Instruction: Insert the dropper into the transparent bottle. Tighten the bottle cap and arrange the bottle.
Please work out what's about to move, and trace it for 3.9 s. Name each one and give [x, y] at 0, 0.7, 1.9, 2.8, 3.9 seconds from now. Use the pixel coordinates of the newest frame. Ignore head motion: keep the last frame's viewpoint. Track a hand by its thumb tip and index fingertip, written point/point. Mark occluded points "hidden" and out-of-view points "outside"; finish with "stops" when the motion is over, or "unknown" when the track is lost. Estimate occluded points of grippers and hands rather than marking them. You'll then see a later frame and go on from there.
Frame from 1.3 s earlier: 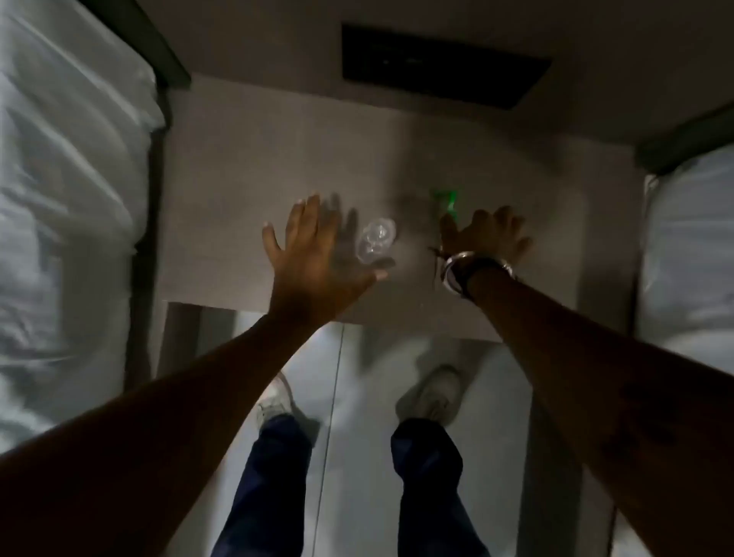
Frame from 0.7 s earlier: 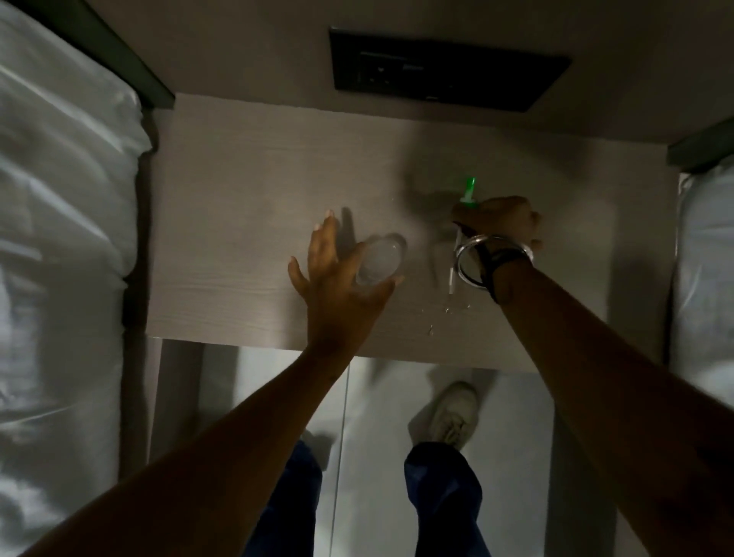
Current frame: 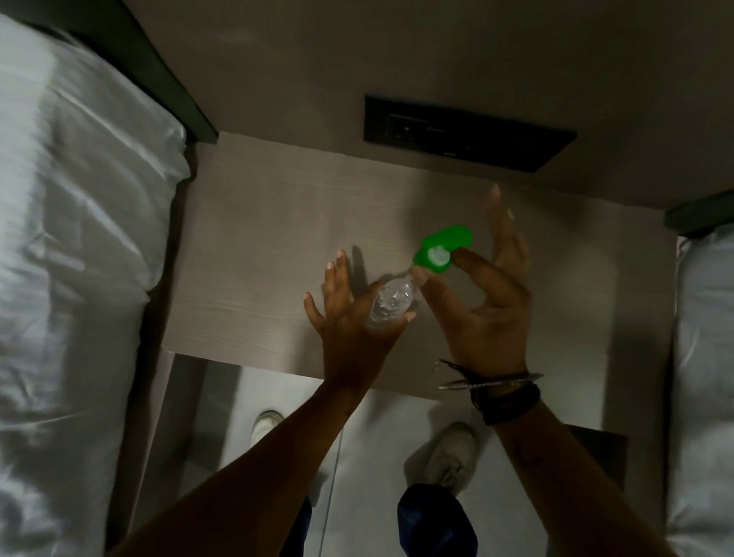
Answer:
green pump dropper cap: [442, 248] [428, 264] [395, 287] [399, 293] [402, 295]
right hand: [412, 270]/[433, 253] [409, 282]/[425, 260] [379, 305]/[399, 286] [363, 314]/[390, 257] [384, 305]/[399, 269]

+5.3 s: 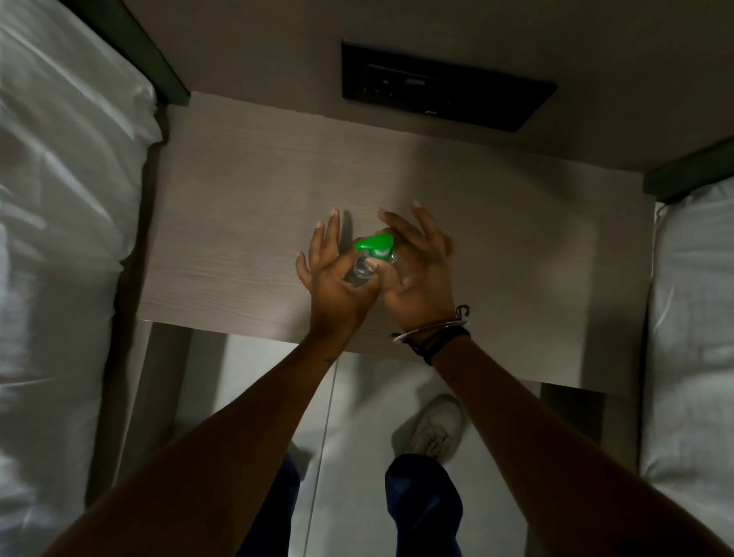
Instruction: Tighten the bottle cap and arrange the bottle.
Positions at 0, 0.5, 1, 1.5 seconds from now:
small transparent bottle: [366, 264] [373, 254] stops
left hand: [385, 265]/[371, 252] [379, 278]/[374, 233] [383, 271]/[378, 224] [379, 275]/[379, 230]
right hand: [374, 256]/[373, 240] [386, 251]/[393, 223] [384, 243]/[376, 229] [393, 250]/[366, 249]

